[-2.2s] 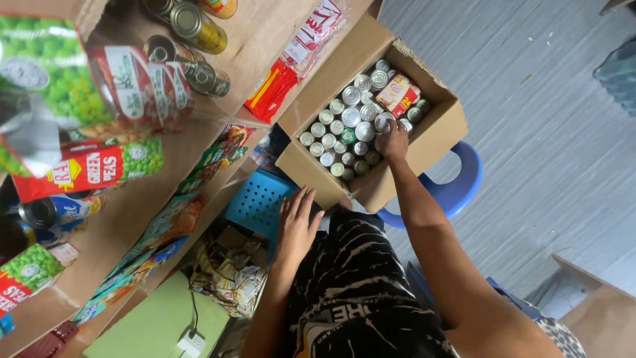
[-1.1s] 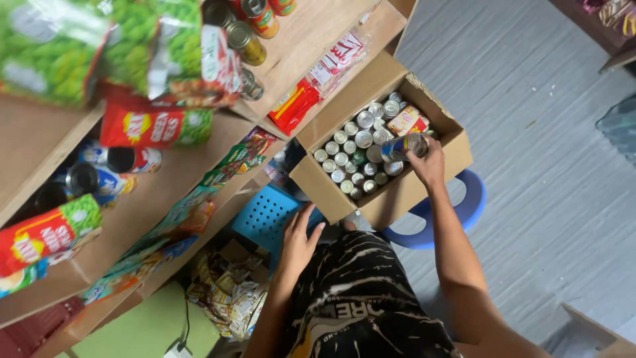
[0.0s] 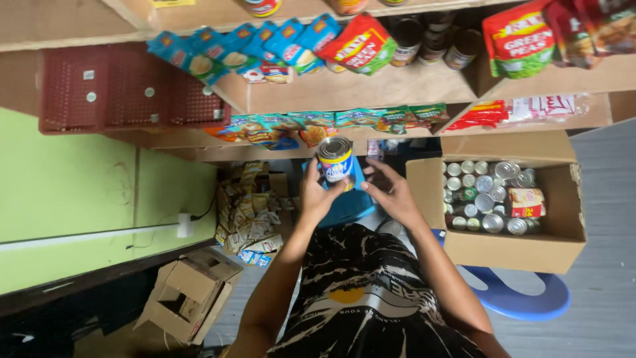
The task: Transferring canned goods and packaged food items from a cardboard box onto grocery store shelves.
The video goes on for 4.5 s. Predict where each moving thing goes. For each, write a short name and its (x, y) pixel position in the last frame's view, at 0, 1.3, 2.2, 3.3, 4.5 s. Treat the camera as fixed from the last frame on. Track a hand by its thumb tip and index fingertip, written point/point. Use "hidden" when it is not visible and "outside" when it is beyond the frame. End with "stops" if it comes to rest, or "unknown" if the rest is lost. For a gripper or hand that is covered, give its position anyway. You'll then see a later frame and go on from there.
blue, white and yellow milk can: (336, 160) (306, 86) (308, 83) (330, 70) (330, 70)
left hand: (348, 181)/(325, 151) (315, 105)/(298, 80) (317, 97)/(299, 72) (420, 191)/(406, 194) (475, 194)/(476, 182)
right hand: (363, 187)/(368, 160) (343, 188)/(344, 170) (344, 187)/(346, 169) (432, 215)/(432, 222) (497, 171)/(519, 167)

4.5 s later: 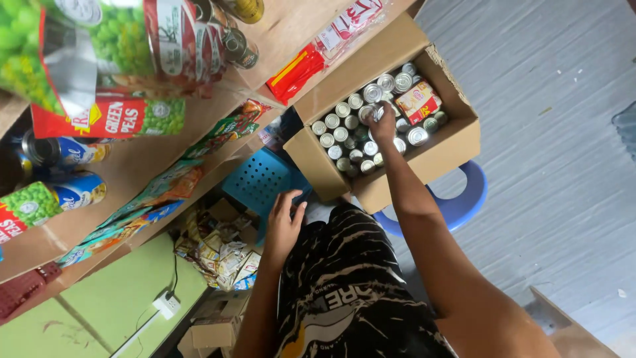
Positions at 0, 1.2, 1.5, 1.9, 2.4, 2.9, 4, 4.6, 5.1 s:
small blue and yellow can: (376, 115) (388, 110) (369, 140) (315, 208) (269, 228) (267, 273) (292, 253) (273, 272) (261, 218)
left hand: (304, 204)/(299, 192) (306, 205)/(301, 194) (317, 204)/(308, 189) (329, 225)/(310, 186) (259, 221)/(259, 214) (278, 275)/(261, 249) (246, 312)/(260, 270) (280, 291)/(248, 254) (286, 225)/(249, 201)
right hand: (367, 116)/(383, 100) (392, 108)/(402, 102) (377, 139)/(379, 129) (325, 188)/(320, 173) (282, 234)/(278, 193) (285, 247)/(274, 213) (312, 232)/(295, 221) (305, 235)/(292, 219) (301, 210)/(290, 185)

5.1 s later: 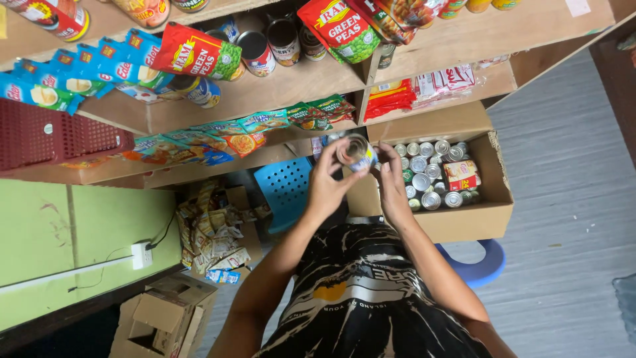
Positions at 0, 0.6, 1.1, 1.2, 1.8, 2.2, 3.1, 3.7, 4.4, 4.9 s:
small blue and yellow can: (357, 153) (342, 70) stops
tall blue and white Angel milk can: (430, 201) (430, 201) (430, 201) (430, 201) (430, 201) (433, 198) (450, 195) (409, 180) (271, 161) (233, 112)
left hand: (365, 174)/(346, 142) (347, 84)/(332, 51) (354, 80)/(342, 55) (352, 82)/(338, 57) (356, 95)/(332, 68) (360, 106)/(333, 74) (365, 106)/(339, 74) (400, 195)/(394, 144) (274, 176)/(240, 154) (234, 141)/(203, 116)
right hand: (385, 165)/(379, 147) (385, 171)/(387, 156) (373, 172)/(373, 156) (372, 171)/(371, 156) (395, 186)/(395, 179) (425, 200)/(441, 188) (441, 195)/(458, 185) (428, 178)/(430, 158) (257, 182)/(267, 146) (216, 133)/(226, 100)

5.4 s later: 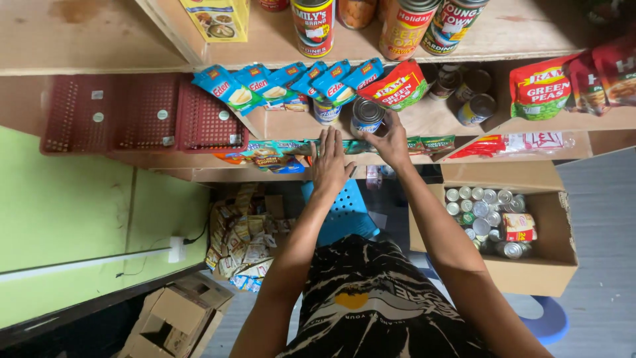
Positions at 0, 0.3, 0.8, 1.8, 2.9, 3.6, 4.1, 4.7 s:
tall blue and white Angel milk can: (367, 115) (366, 118) (360, 116) (355, 113) (348, 111) stops
red Young's Town sardine can: hidden hidden hidden hidden hidden (464, 240) (443, 232) (460, 228)
left hand: (353, 164)/(336, 131) (353, 166)/(336, 132) (353, 165)/(336, 131) (352, 164)/(336, 132) (404, 216)/(401, 185) (461, 245)/(468, 218) (465, 242)/(463, 216) (463, 244)/(461, 221)
right hand: (360, 133)/(380, 107) (357, 137)/(380, 108) (352, 132)/(370, 109) (347, 125)/(369, 100) (423, 223)/(433, 207) (457, 244)/(462, 238) (440, 232)/(450, 225) (456, 234)/(466, 224)

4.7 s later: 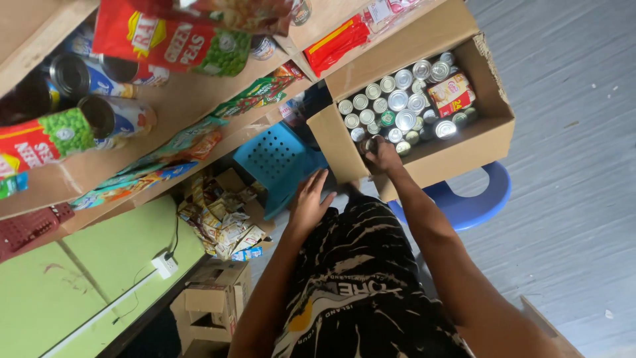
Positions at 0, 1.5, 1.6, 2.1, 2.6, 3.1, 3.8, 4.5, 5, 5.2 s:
red Young's Town sardine can: (371, 147) (268, 262) (265, 265) (261, 275) (246, 271) (18, 258) outside outside outside outside
left hand: (334, 193)/(325, 170) (263, 220)/(265, 215) (263, 219)/(266, 215) (265, 240)/(263, 227) (243, 217)/(246, 220) (150, 247)/(150, 226) (73, 214)/(8, 202) (78, 174)/(5, 151) (71, 176)/(0, 158) (71, 182)/outside
right hand: (367, 156)/(376, 139) (287, 203)/(265, 196) (287, 206)/(262, 197) (282, 211)/(259, 200) (261, 222)/(239, 203) (94, 213)/(48, 149) outside outside outside outside

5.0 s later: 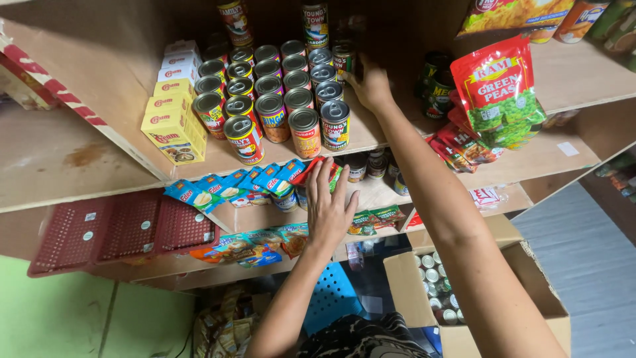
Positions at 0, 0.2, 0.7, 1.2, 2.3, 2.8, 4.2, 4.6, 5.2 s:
green Mega sardine can: (444, 285) (444, 285) (444, 285) (444, 285) (442, 286) (438, 285) (437, 257) (422, 120) (400, 51)
left hand: (357, 193)/(346, 167) (358, 195)/(347, 168) (382, 233)/(374, 201) (430, 291)/(426, 257) (440, 298)/(435, 273) (427, 304)/(419, 281) (466, 275)/(451, 238) (447, 149)/(429, 111) (387, 68)/(392, 39)
right hand: (343, 75)/(357, 52) (346, 75)/(360, 53) (398, 187)/(401, 164) (437, 296)/(439, 278) (443, 284)/(458, 275) (443, 284)/(455, 272) (475, 271)/(476, 246) (481, 275)/(481, 256) (480, 275)/(476, 256)

